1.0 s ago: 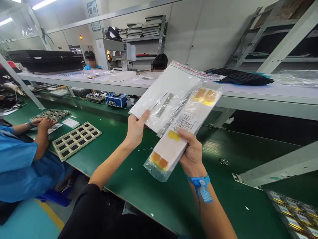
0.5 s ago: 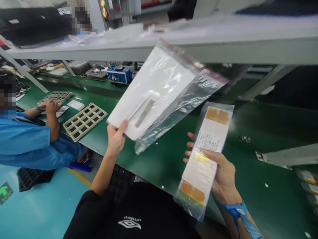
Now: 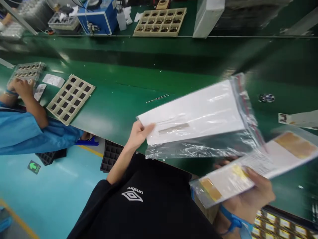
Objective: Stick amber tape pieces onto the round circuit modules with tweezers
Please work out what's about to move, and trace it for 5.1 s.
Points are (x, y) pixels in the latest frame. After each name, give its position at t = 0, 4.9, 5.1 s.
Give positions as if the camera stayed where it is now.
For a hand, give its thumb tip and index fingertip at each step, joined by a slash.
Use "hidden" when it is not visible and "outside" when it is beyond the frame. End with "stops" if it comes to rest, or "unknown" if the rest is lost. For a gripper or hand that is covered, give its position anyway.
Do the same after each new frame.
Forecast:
clear zip bag with red seal: (204, 121) hidden (170, 131)
packet of amber tape sheets: (253, 167) hidden (103, 101)
stack of white-backed beige sheets: (194, 114) hidden (172, 123)

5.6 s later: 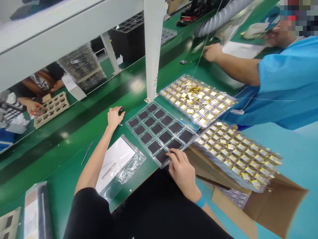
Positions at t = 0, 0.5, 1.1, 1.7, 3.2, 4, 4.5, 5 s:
clear zip bag with red seal: (119, 166) (119, 166) (119, 166) (118, 162) (99, 172) (99, 181) (98, 183) (95, 183)
clear tray with black pads: (161, 131) (166, 126) (166, 125) (164, 129) stops
round circuit module: (121, 111) (125, 110) (139, 114) (138, 121) stops
stack of white-backed beige sheets: (115, 161) (115, 161) (115, 161) (113, 162) (95, 167) (92, 178) (91, 181) (89, 179)
left hand: (125, 110)/(121, 107) (129, 110)/(128, 106) (143, 116)/(141, 111) (122, 171)/(118, 160) (112, 177)/(115, 184) (118, 176)/(119, 186) (110, 176)/(114, 189) (111, 178)/(113, 185)
right hand: (171, 157)/(167, 154) (178, 150)/(170, 145) (165, 150)/(167, 143) (150, 163)/(143, 160) (103, 175)/(117, 173) (103, 171)/(121, 176) (104, 174)/(118, 179) (105, 173)/(116, 179)

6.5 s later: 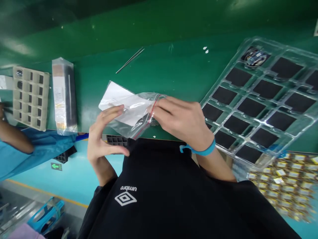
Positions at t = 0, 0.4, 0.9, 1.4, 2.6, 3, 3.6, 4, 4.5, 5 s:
clear zip bag with red seal: (132, 113) (142, 95) (137, 88) (147, 68) (193, 72) (168, 88) (109, 115) (102, 116) (98, 115) (122, 87)
stack of white-backed beige sheets: (127, 106) (139, 100) (138, 105) (158, 86) (199, 77) (170, 89) (154, 102) (161, 94) (161, 90) (147, 113)
left hand: (133, 143)/(126, 113) (109, 103)/(111, 106) (107, 97)/(115, 105) (98, 97)/(86, 82) (125, 109)/(133, 102) unknown
right hand: (154, 107)/(151, 111) (157, 106)/(157, 106) (155, 107)/(150, 105) (209, 64)/(204, 80) (296, 27)/(284, 33) (189, 85)/(209, 62) (160, 93)/(171, 77) (171, 85)/(184, 71) (175, 82)/(183, 70) (95, 57)/(126, 81)

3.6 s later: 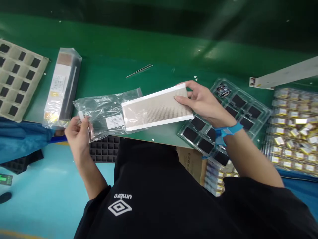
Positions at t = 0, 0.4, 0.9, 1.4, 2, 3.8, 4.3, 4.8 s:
clear zip bag with red seal: (107, 115) (96, 115) (94, 112) (133, 89) hidden hidden hidden hidden
stack of white-backed beige sheets: (158, 108) (163, 103) (161, 100) (169, 111) (146, 107) (139, 113) stops
left hand: (91, 114)/(87, 120) (65, 118)/(64, 118) (116, 121)/(117, 117) (154, 104)/(168, 101) (169, 119)/(173, 94) unknown
right hand: (170, 100)/(175, 89) (177, 95)/(184, 88) (176, 95)/(181, 87) (151, 54)/(153, 81) unknown

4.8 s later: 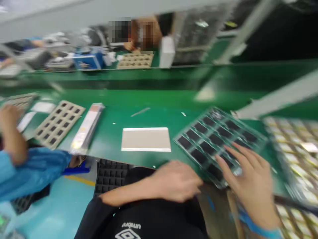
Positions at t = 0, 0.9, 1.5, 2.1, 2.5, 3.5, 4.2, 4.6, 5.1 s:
clear tray with black pads: (219, 145) (243, 153) (255, 150) (243, 157) stops
stack of white-backed beige sheets: (146, 139) (156, 140) (164, 139) (163, 136) (169, 134) (204, 139) (181, 148) (198, 136) (313, 137)
single beige sheet with white edges: hidden hidden hidden hidden hidden (143, 164) (156, 140) stops
left hand: (198, 189)/(196, 178) (145, 143)/(148, 127) (155, 149)/(158, 129) (155, 149)/(154, 132) (153, 143)/(151, 125) (127, 161)/(139, 155) (158, 134)/(157, 141) outside outside
right hand: (212, 154)/(220, 147) (288, 170)/(293, 157) (214, 157)/(212, 148) (178, 140)/(185, 129) (182, 136)/(185, 127) (228, 141)/(234, 127) (190, 140)/(182, 132) (221, 133)/(198, 135) outside/(281, 142)

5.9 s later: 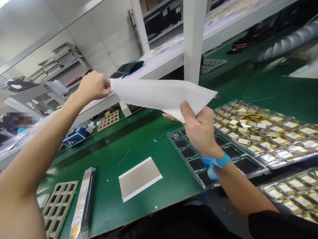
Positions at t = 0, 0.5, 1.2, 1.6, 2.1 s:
stack of white-backed beige sheets: (164, 96) (145, 71) (140, 63) (138, 76) (135, 79)
left hand: (110, 90)/(107, 91) (111, 88)/(109, 93) (105, 89)/(106, 91) (104, 88)/(101, 89) (105, 84)/(105, 85)
right hand: (180, 103)/(172, 96) (162, 75)/(156, 72) (157, 65)/(153, 67) (156, 74)/(148, 71) (155, 77)/(141, 73)

